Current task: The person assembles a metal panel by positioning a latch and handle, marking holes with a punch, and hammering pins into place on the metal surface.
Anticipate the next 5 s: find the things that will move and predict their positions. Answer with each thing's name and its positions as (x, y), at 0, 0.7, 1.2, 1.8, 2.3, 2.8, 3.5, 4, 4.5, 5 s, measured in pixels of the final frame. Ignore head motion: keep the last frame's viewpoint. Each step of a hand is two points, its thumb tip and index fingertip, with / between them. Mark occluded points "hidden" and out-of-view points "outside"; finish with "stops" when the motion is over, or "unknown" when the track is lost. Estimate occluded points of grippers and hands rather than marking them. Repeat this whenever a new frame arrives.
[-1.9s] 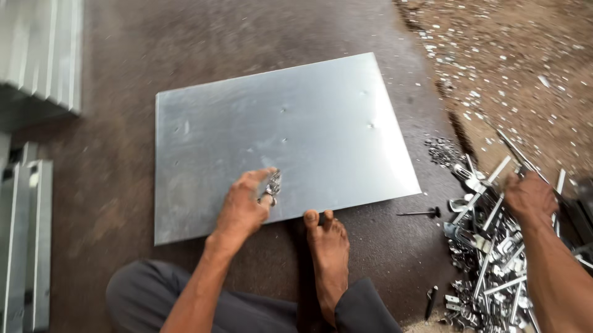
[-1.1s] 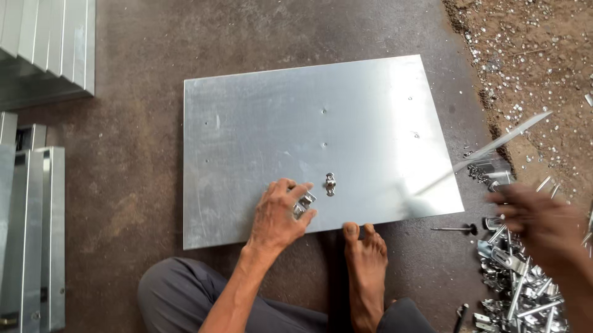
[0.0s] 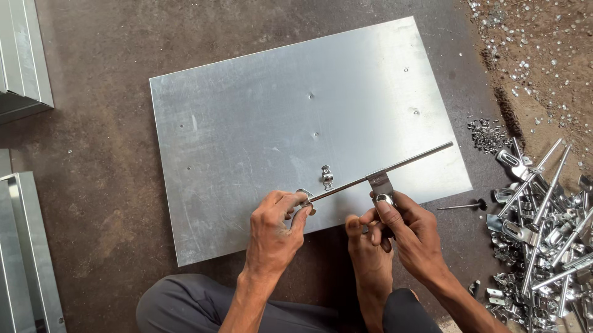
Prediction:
latch rod with handle: (382, 172) (357, 256) (360, 261) (351, 192) (321, 191) (320, 197) (323, 204) (320, 207) (327, 199) (325, 208)
small steel guide bracket: (326, 177) (337, 184) (328, 185) (357, 176) (334, 176) (323, 178) (322, 187) (311, 151) (312, 150) (316, 155)
small steel guide bracket: (301, 205) (362, 264) (369, 275) (346, 205) (311, 201) (322, 208) (327, 213) (322, 216) (329, 218) (329, 218)
black marker pen: (473, 289) (473, 289) (473, 289) (473, 289) (473, 289) (473, 289) (473, 289) (473, 289) (478, 303) (445, 224)
left hand: (310, 208)/(309, 197) (335, 175)/(345, 175) (318, 174)/(334, 182) (314, 216)/(315, 197) (345, 231)/(339, 219) (306, 253)/(303, 234) (316, 201)/(311, 189) (309, 151)/(294, 141) (319, 175)/(300, 152) (329, 220)/(307, 149)
right hand: (383, 203)/(371, 207) (377, 236)/(383, 257) (380, 248)/(384, 269) (381, 204)/(368, 217) (344, 211)/(328, 206) (345, 196)/(335, 189) (350, 215)/(335, 194) (344, 215)/(329, 195) (478, 279)/(490, 284) (431, 238)/(429, 224)

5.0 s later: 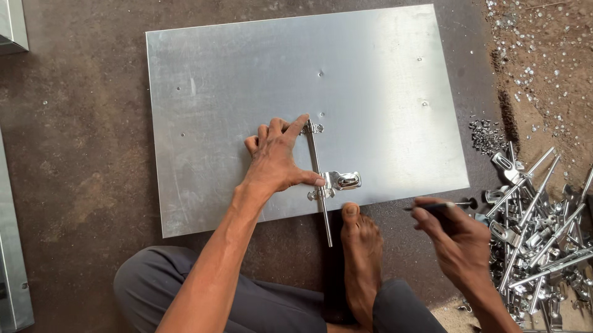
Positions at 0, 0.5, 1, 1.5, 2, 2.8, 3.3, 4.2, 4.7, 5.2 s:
black marker pen: (432, 207) (343, 196) (343, 196) (325, 200) (331, 125) (319, 136) (376, 166) (364, 186) (358, 185) (363, 179)
left hand: (323, 195)/(306, 120) (323, 188)/(309, 120) (323, 187)/(308, 121) (323, 186)/(308, 120) (323, 187)/(310, 122) (325, 187)/(301, 114) (323, 188)/(304, 124) (342, 187)/(341, 170) (342, 186)/(340, 174) (340, 188)/(339, 176)
right hand: (421, 218)/(420, 205) (339, 203)/(337, 188) (336, 206)/(332, 190) (321, 211)/(315, 195) (329, 129)/(330, 121) (309, 140)/(306, 129) (376, 165)/(371, 166) (357, 195)/(359, 181) (351, 194)/(353, 179) (357, 189)/(357, 174)

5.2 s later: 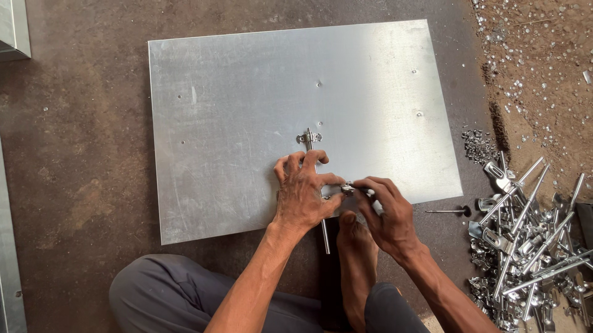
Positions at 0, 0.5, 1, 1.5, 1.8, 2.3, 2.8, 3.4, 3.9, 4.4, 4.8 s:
latch rod with handle: (319, 191) (308, 189) (115, 195) (103, 194) stops
small steel guide bracket: (309, 138) (305, 133) (102, 150) (91, 153) stops
small steel guide bracket: hidden hidden (126, 205) (111, 207) stops
small steel latch catch: (347, 188) (411, 208) stops
black marker pen: (363, 191) (378, 206) (397, 207) stops
round-headed metal punch: (450, 211) (450, 211) (450, 211) (450, 211) (449, 205) (447, 198) (391, 223) (294, 199) (297, 199) (295, 198) (306, 188)
wooden-handled ball-peen hammer: hidden hidden hidden hidden hidden hidden outside (463, 289) (381, 261) (362, 239) (389, 253)
left hand: (343, 200)/(342, 188) (305, 160)/(300, 128) (105, 172)/(81, 147) (201, 205)/(222, 211) (227, 243)/(233, 236) (245, 220)/(253, 225) (399, 236)/(401, 238) (300, 200)/(299, 178) (301, 204)/(303, 196) (303, 204)/(306, 192) (307, 190)/(309, 185)
right hand: (359, 201)/(359, 186) (364, 207)/(371, 192) (415, 210)/(424, 200) (471, 187)/(466, 197) (428, 213)/(419, 210) (455, 198)/(456, 197) (458, 264)/(462, 258) outside/(462, 319) (404, 320)/(417, 277) (388, 294)/(390, 255) (403, 303)/(411, 266)

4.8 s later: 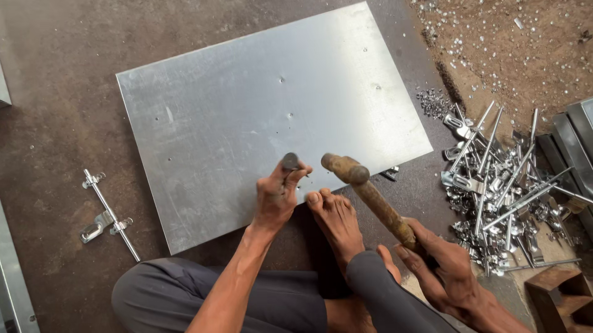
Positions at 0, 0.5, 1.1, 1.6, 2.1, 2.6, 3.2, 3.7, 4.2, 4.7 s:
round-headed metal punch: (294, 165) (307, 169) (315, 168) (326, 140) (325, 135) (329, 151) (327, 146) (244, 130) (252, 155) (273, 126)
wooden-handled ball-peen hammer: (382, 208) (396, 215) (406, 217) (396, 181) (417, 171) (404, 183) (401, 186) (372, 152) (321, 154) (336, 127)
left hand: (296, 167)/(297, 162) (308, 173)/(314, 162) (314, 169)/(318, 164) (331, 148)/(330, 141) (331, 142)/(331, 139) (335, 154)/(334, 146) (333, 149)/(335, 144) (254, 139)/(255, 135) (261, 155)/(261, 150) (273, 128)/(273, 119)
right hand: (401, 249)/(402, 215) (418, 254)/(425, 221) (422, 247)/(425, 218) (416, 227)/(419, 195) (426, 220)/(434, 190) (418, 230)/(424, 199) (417, 234)/(419, 203) (389, 198)/(391, 177) (345, 193)/(345, 167) (364, 181)/(366, 152)

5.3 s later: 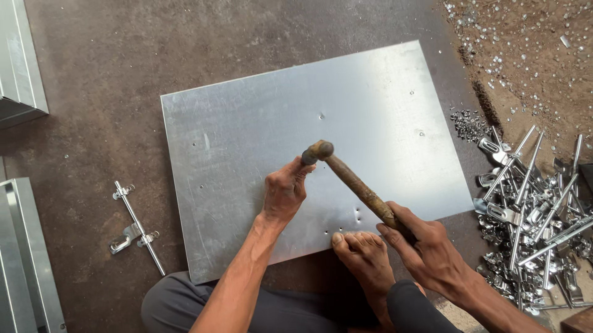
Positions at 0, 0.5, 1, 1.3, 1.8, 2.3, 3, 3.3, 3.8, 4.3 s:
rectangular sheet metal panel: (312, 159) (312, 159) (312, 159) (312, 159) (312, 159) (312, 159) (339, 171) (298, 133) stops
small steel guide bracket: (122, 191) (122, 191) (122, 191) (122, 191) (122, 191) (122, 191) (122, 191) (122, 191) (122, 191) (148, 185)
round-headed metal punch: (309, 160) (288, 147) (319, 149) (317, 147) (323, 157) (315, 162) (301, 266) (286, 235) stops
wooden-handled ball-peen hammer: (359, 188) (389, 181) (427, 174) (399, 168) (374, 189) (371, 207) (441, 289) stops
handful of small rivets: (469, 125) (469, 125) (469, 125) (469, 125) (469, 125) (469, 125) (469, 125) (469, 125) (478, 119) (448, 189)
left hand: (310, 164)/(309, 159) (298, 147)/(300, 147) (322, 154)/(323, 146) (323, 150)/(321, 149) (325, 158)/(323, 152) (315, 167)/(320, 162) (270, 255)/(285, 256) (214, 246)/(216, 257) (144, 220)/(94, 226) (166, 250)/(143, 236)
right hand: (387, 233)/(383, 209) (402, 230)/(404, 201) (433, 229)/(440, 200) (412, 222)/(413, 196) (393, 232)/(392, 216) (399, 250)/(395, 228) (439, 224)/(431, 221) (419, 188)/(416, 195) (467, 130)/(483, 108) (446, 190)/(448, 176)

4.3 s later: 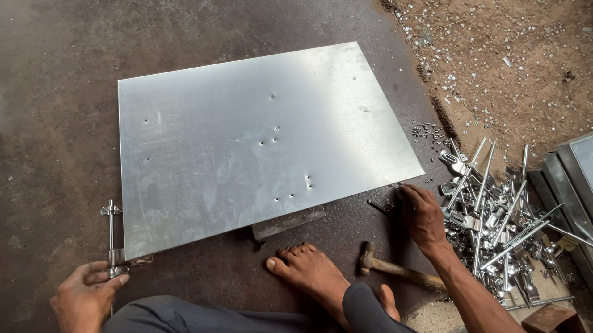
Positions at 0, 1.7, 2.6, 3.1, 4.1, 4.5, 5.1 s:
rectangular sheet metal panel: (259, 143) (259, 143) (259, 143) (259, 143) (259, 143) (218, 106) (253, 124)
latch rod with handle: (111, 254) (100, 285) stops
small steel guide bracket: (111, 210) (106, 235) stops
small steel guide bracket: (117, 271) outside (298, 243) (306, 245) (281, 202) (298, 184) hidden
left hand: (127, 281)/(103, 268) outside (310, 248)/(312, 236) (312, 252)/(309, 238) (282, 232)/(281, 225) (180, 224)/(171, 190) (219, 207)/(222, 192)
right hand: (403, 200)/(403, 186) (401, 193)/(408, 192) (331, 239)/(332, 230) (321, 240)/(315, 233) (299, 216)/(288, 192) (289, 180)/(292, 157) (288, 159)/(295, 163)

